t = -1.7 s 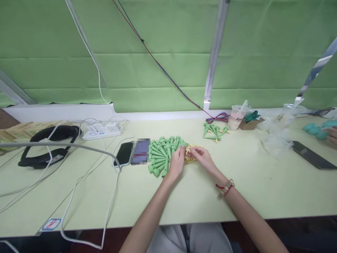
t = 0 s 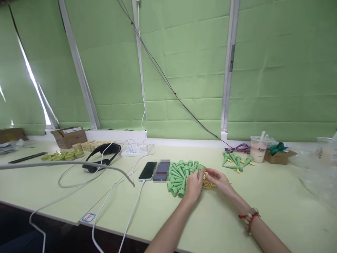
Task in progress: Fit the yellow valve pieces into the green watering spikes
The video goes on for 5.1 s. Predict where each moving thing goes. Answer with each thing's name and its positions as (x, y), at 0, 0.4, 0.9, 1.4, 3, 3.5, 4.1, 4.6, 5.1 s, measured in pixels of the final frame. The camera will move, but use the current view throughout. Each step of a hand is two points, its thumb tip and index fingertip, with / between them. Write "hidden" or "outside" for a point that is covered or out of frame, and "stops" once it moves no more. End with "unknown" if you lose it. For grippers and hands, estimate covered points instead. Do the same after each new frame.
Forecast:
left hand: (202, 169)/(203, 177) (202, 169)/(206, 177) (201, 166)/(204, 177) (201, 167)/(204, 178) (197, 164)/(200, 177) unknown
right hand: (206, 173)/(204, 170) (206, 172)/(203, 173) (205, 173)/(204, 171) (206, 173)/(203, 171) (217, 168)/(214, 166) (221, 170)/(218, 166) (230, 163)/(213, 161) (229, 164)/(214, 161) (228, 165)/(216, 162)

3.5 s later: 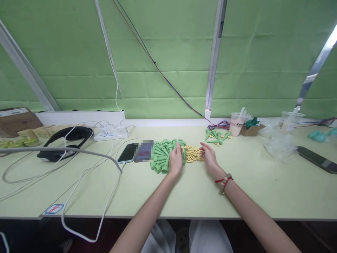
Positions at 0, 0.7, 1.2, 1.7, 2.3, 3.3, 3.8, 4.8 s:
green watering spike: (181, 148) (180, 148) (181, 148) (177, 146) (187, 164) (182, 159) (193, 152) (192, 147)
yellow valve piece: (184, 147) (183, 147) (184, 147) hidden hidden hidden (195, 151) (195, 152)
right hand: (201, 147)/(199, 143) (210, 139)/(194, 139) (209, 140)/(195, 139) (208, 141)/(197, 139) (211, 143)/(204, 142) (193, 148)/(198, 159) (197, 145)/(200, 156) (195, 146)/(192, 154)

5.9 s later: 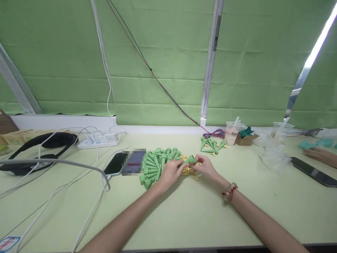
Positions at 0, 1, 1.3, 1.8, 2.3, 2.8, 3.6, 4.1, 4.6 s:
green watering spike: (190, 161) (185, 155) (188, 157) (189, 158) (189, 158) (190, 165) (191, 157) (188, 157) (191, 157)
yellow valve piece: (197, 164) (190, 158) (191, 162) (194, 159) (192, 163) (197, 164) (193, 161) (192, 158) (193, 162)
left hand: (188, 163)/(185, 170) (185, 160)/(187, 158) (185, 161)/(189, 158) (191, 161)/(193, 171) (189, 162)/(190, 169) (194, 165)/(194, 177) (188, 163)/(190, 169) (189, 160)/(190, 173) (188, 163)/(190, 167)
right hand: (188, 165)/(196, 165) (192, 158)/(190, 158) (189, 163)/(188, 164) (191, 161)/(190, 162) (191, 161)/(191, 164) (197, 164)/(199, 166) (192, 162)/(194, 164) (193, 156)/(195, 161) (193, 164)/(193, 163)

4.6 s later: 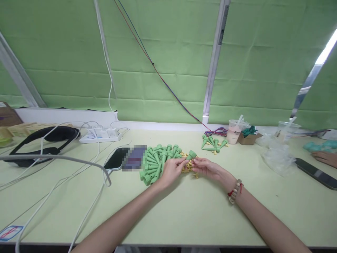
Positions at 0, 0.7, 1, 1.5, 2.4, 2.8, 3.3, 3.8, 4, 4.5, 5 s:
left hand: (188, 161)/(189, 165) (190, 161)/(190, 164) (186, 158)/(188, 167) (188, 161)/(189, 167) (187, 158)/(186, 170) (188, 160)/(186, 172) (187, 163)/(187, 163) (188, 159)/(187, 157) (190, 162)/(190, 158) (187, 158)/(189, 160) (188, 160)/(189, 163)
right hand: (193, 162)/(193, 161) (190, 160)/(198, 164) (192, 156)/(192, 156) (190, 162)/(193, 165) (193, 156)/(190, 159) (191, 161)/(190, 164) (189, 167)/(191, 167) (190, 161)/(189, 166) (192, 160)/(192, 167) (193, 154)/(190, 160) (190, 162)/(193, 163)

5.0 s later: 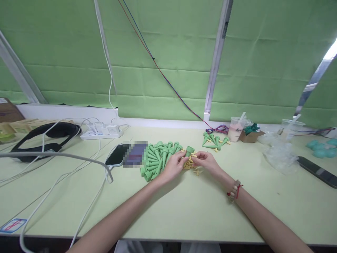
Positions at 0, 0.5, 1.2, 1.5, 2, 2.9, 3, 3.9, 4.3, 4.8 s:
left hand: (188, 157)/(190, 160) (189, 155)/(192, 153) (188, 155)/(187, 161) (188, 156)/(187, 162) (190, 156)/(190, 160) (188, 156)/(189, 157) (189, 157)/(190, 160) (188, 156)/(191, 153) (192, 157)/(191, 160) (190, 155)/(191, 156)
right hand: (191, 159)/(194, 160) (193, 154)/(189, 157) (194, 153)/(192, 154) (190, 157)/(191, 158) (193, 152)/(190, 157) (191, 155)/(190, 160) (190, 157)/(192, 160) (193, 156)/(190, 155) (193, 155)/(192, 156) (193, 156)/(191, 152)

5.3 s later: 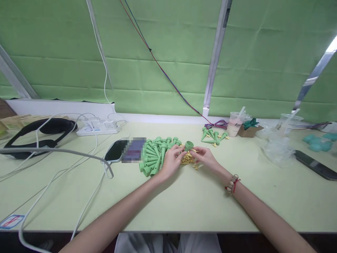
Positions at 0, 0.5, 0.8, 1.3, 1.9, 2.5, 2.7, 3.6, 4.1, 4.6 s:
left hand: (186, 151)/(189, 149) (192, 152)/(192, 156) (188, 151)/(189, 154) (188, 153)/(189, 156) (189, 151)/(191, 155) (189, 152)/(190, 151) (189, 151)/(190, 150) (187, 151)/(188, 147) (189, 149)/(189, 149) (186, 151)/(186, 146)
right hand: (190, 152)/(190, 151) (194, 152)/(193, 152) (193, 148)/(190, 152) (190, 152)/(194, 154) (193, 151)/(196, 155) (191, 151)/(196, 154) (192, 152)/(193, 153) (192, 147)/(191, 150) (192, 150)/(193, 151) (189, 151)/(190, 150)

